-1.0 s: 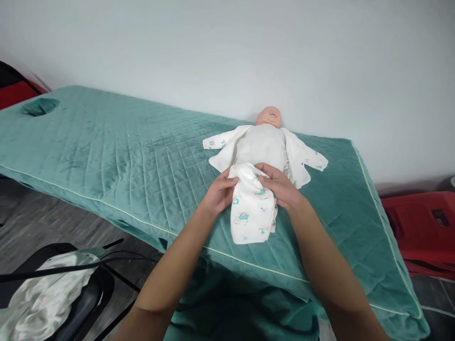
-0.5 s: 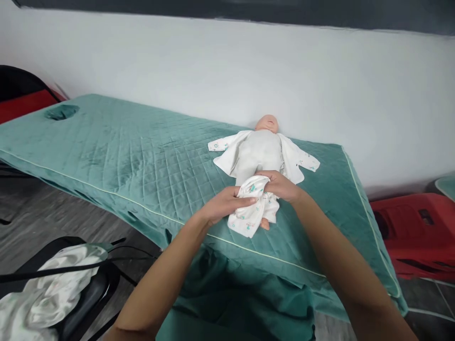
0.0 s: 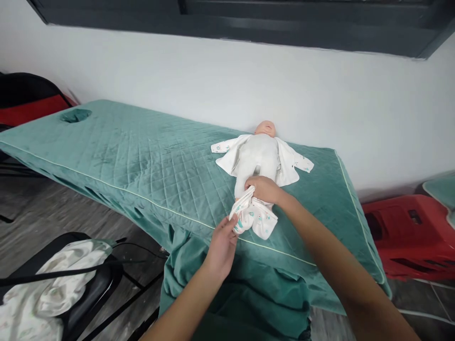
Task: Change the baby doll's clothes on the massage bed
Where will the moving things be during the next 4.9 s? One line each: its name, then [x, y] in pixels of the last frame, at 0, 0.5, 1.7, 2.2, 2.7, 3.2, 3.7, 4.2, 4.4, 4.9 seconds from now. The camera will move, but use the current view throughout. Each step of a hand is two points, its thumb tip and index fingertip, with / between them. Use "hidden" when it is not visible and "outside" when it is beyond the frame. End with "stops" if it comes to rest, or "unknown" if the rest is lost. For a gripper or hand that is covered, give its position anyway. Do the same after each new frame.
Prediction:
white patterned baby pants: [254, 214] [250, 211] [245, 194] [246, 189] [251, 186] [254, 178] [254, 181] [256, 183] stops
left hand: [240, 214]/[242, 213] [237, 206]/[232, 213] [233, 169]/[232, 169] [232, 173]/[231, 178] [235, 161]/[237, 163] [257, 159]/[252, 160] [244, 153]/[239, 154] [240, 161]/[241, 159] stops
right hand: [249, 191]/[246, 192] [252, 190]/[251, 194] [249, 184]/[248, 184] [250, 178]/[251, 179] [260, 171]/[261, 174] [267, 160]/[269, 158] [279, 154]/[281, 155] [276, 162]/[279, 161] [276, 170]/[278, 166] [277, 166]/[277, 167]

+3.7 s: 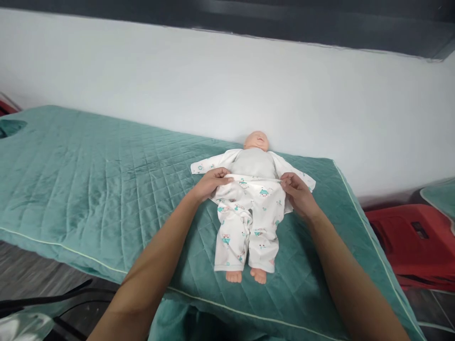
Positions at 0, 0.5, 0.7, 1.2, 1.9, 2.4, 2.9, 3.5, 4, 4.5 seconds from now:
left hand: [234, 180]/[228, 179] [229, 190]/[231, 186] [228, 194]/[229, 187] [228, 189]/[231, 184] [230, 189]/[237, 181] [230, 187]/[239, 181] [232, 188]/[243, 178] [232, 185]/[241, 177] [234, 182]/[240, 176] [229, 182]/[232, 180]
right hand: [281, 181]/[282, 179] [276, 189]/[278, 184] [276, 195]/[277, 188] [276, 189]/[276, 190] [273, 190]/[271, 184] [276, 191]/[277, 191] [271, 191]/[270, 189] [270, 191]/[269, 189] [270, 184]/[270, 178] [272, 183]/[270, 183]

